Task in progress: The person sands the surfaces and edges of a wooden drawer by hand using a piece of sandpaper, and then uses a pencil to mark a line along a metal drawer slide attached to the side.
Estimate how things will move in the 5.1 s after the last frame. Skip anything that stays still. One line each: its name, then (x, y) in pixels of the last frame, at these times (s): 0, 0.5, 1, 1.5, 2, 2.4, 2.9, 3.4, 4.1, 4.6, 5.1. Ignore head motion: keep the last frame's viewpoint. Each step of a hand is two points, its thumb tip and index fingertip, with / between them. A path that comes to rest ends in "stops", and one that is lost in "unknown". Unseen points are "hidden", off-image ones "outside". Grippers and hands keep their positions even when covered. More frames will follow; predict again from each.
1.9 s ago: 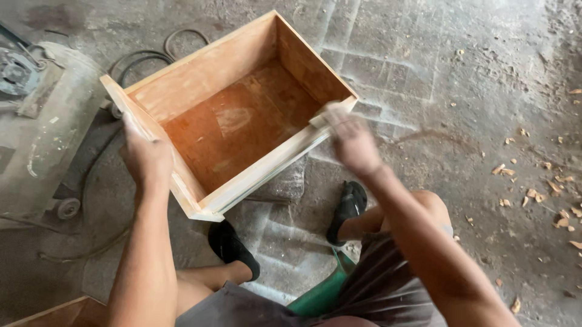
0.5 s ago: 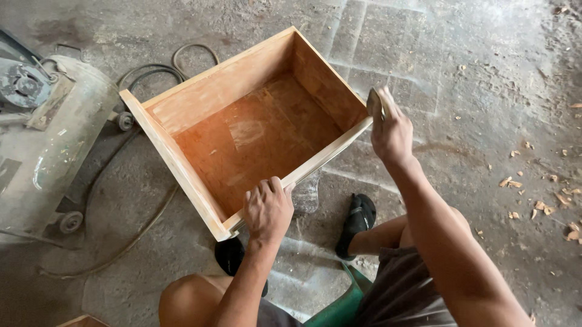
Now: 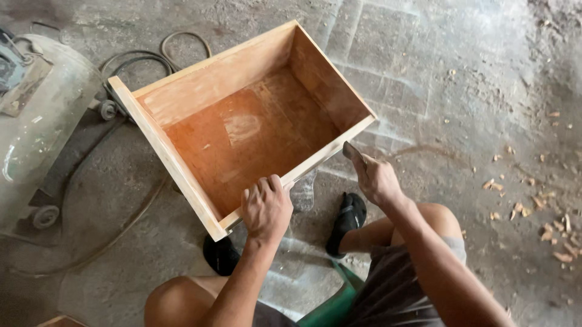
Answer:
wooden drawer: (244, 128) (235, 137) (242, 132) (234, 133) (235, 134) (232, 133) (240, 143) (240, 143) (239, 126) (224, 125) (233, 122)
folded piece of sandpaper: (351, 153) (353, 124) (303, 179) (345, 125) (315, 170) (339, 134) (357, 152) (282, 282) (288, 168) (295, 164) (277, 176)
left hand: (289, 181)/(274, 186) (287, 184)/(272, 190) (284, 182)/(275, 184) (288, 182)/(274, 185) (287, 181)/(277, 184) (284, 184)/(273, 187) (290, 221)/(280, 208) (263, 264)/(273, 261) (214, 152)/(183, 130) (212, 145)/(180, 125) (214, 145)/(183, 124)
right hand: (365, 145)/(355, 131) (351, 138)/(343, 123) (325, 169)/(310, 157) (332, 139)/(316, 113) (332, 168)/(317, 150) (343, 152)/(330, 138) (351, 154)/(342, 140) (297, 296)/(264, 262) (288, 181)/(263, 169) (299, 182)/(281, 162) (285, 191)/(266, 167)

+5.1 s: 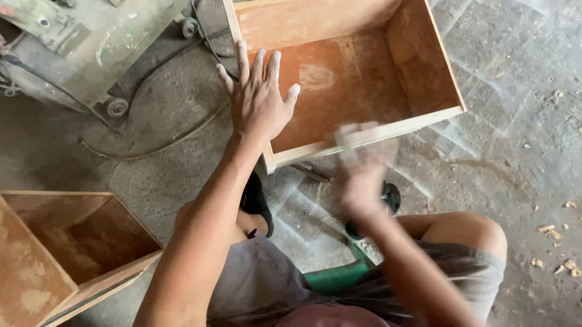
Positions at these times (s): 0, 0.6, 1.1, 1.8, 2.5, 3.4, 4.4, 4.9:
wooden drawer: (336, 70) (340, 74) (344, 72) (344, 78) (344, 74) (337, 70) (331, 79) (349, 90)
folded piece of sandpaper: (346, 145) (287, 164) (295, 159) (461, 119) (280, 158) (312, 176) (410, 111) (240, 170)
left hand: (297, 88)/(274, 53) (298, 91)/(277, 55) (297, 90)/(283, 53) (290, 85)/(278, 50) (273, 84)/(240, 49) (270, 83)/(230, 55) (267, 90)/(244, 56) (248, 188)/(247, 158)
right hand: (345, 162)/(340, 132) (303, 180)/(296, 148) (311, 176)/(305, 147) (453, 118)/(454, 101) (272, 174)/(277, 140) (304, 186)/(303, 150) (410, 120)/(414, 97) (293, 179)/(302, 167)

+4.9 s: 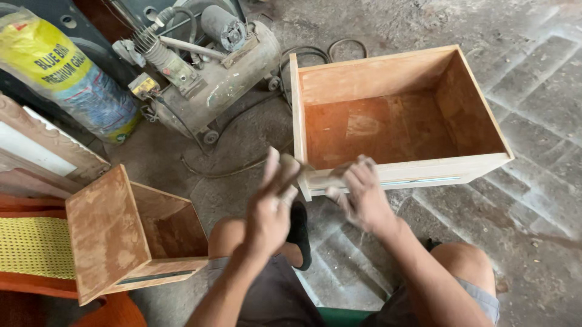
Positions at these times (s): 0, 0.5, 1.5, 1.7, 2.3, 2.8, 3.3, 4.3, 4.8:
wooden drawer: (387, 123) (385, 120) (388, 116) (392, 102) (400, 94) (403, 99) (399, 95) (394, 102) (387, 99)
folded piece of sandpaper: (289, 173) (288, 126) (319, 157) (375, 159) (381, 172) (341, 111) (408, 183) (285, 77) (305, 105)
left hand: (293, 188)/(295, 164) (298, 139)/(292, 128) (334, 171)/(337, 156) (387, 174)/(383, 156) (380, 189)/(390, 176) (358, 142)/(364, 135) (402, 199)/(415, 187) (302, 97)/(311, 90) (317, 112)/(319, 102)
right hand: (331, 189)/(341, 182) (322, 190)/(336, 177) (364, 163)/(382, 170) (400, 130)/(419, 144) (397, 134)/(406, 143) (405, 129)/(410, 139) (403, 129)/(409, 136) (399, 134)/(405, 140) (390, 132)/(395, 137)

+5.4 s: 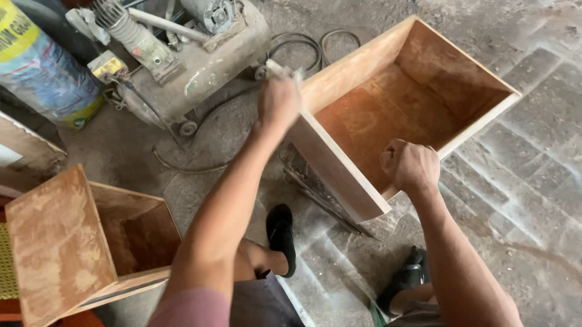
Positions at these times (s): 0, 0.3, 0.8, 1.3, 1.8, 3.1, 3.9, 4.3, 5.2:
wooden drawer: (387, 116) (390, 113) (392, 115) (401, 97) (401, 108) (386, 117) (390, 121) (398, 128) (396, 130)
folded piece of sandpaper: (280, 74) (332, 132) (408, 266) (413, 231) (474, 242) (462, 187) (426, 215) (421, 221) (427, 218)
left hand: (303, 89)/(299, 92) (307, 115)/(306, 111) (409, 279)/(406, 278) (379, 191)/(383, 158) (358, 154)/(347, 125) (391, 191)/(373, 185) (416, 152)/(396, 113) (411, 157)/(395, 121) (409, 158)/(392, 129)
right hand: (390, 153)/(392, 158) (387, 147)/(394, 153) (432, 155)/(423, 147) (429, 249)/(416, 233) (471, 253)/(475, 240) (456, 200)/(457, 181) (431, 233)/(423, 213) (454, 204)/(445, 188) (440, 222)/(432, 207)

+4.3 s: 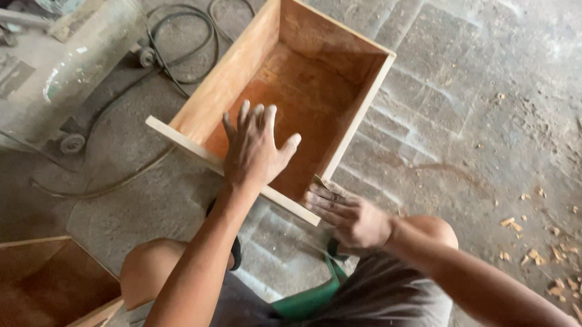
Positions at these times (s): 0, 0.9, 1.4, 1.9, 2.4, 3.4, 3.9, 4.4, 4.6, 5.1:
wooden drawer: (277, 111) (275, 114) (274, 115) (273, 116) (288, 116) (288, 103) (275, 102) (283, 107) (284, 107) (274, 103)
folded piece of sandpaper: (326, 193) (329, 189) (369, 89) (351, 109) (356, 184) (389, 115) (380, 133) (379, 152) (255, 189) (247, 202)
left hand: (297, 136)/(271, 105) (295, 138)/(271, 113) (296, 143)/(272, 121) (292, 137)/(270, 124) (293, 124)/(283, 114) (290, 173)/(273, 170) (269, 183)/(253, 172) (278, 193)/(273, 183) (271, 180)/(268, 170) (262, 181)/(260, 179)
right hand: (348, 168)/(337, 156) (341, 188)/(330, 177) (363, 98)/(351, 86) (362, 114)/(357, 117) (359, 194)/(347, 175) (379, 124)/(375, 105) (371, 140)/(361, 124) (372, 155)/(359, 140) (276, 217)/(261, 194) (270, 225)/(252, 200)

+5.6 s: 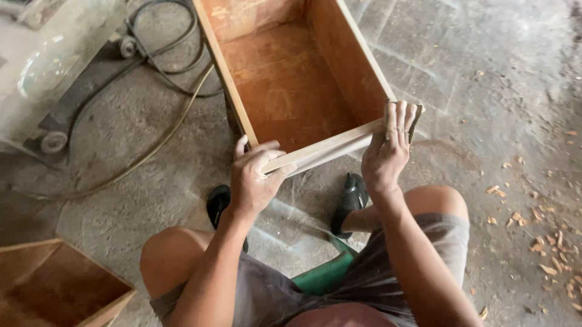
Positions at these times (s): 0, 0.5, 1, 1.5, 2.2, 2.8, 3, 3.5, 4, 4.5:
folded piece of sandpaper: (406, 122) (417, 102) (353, 148) (393, 119) (349, 160) (417, 80) (371, 125) (410, 81) (424, 58) (399, 103)
left hand: (292, 164)/(283, 156) (314, 174)/(306, 173) (329, 178)/(317, 177) (329, 180)/(317, 181) (333, 178)/(322, 173) (328, 176)/(316, 176) (327, 174)/(315, 173) (327, 173)/(317, 173) (327, 168)/(318, 166) (327, 172)/(316, 171)
right hand: (384, 128)/(393, 106) (400, 110)/(404, 88) (361, 165)/(346, 152) (393, 126)/(375, 123) (350, 179)/(336, 171) (408, 99)/(401, 79) (366, 141)/(358, 126) (410, 84)/(392, 75) (422, 62)/(413, 52) (394, 102)/(386, 89)

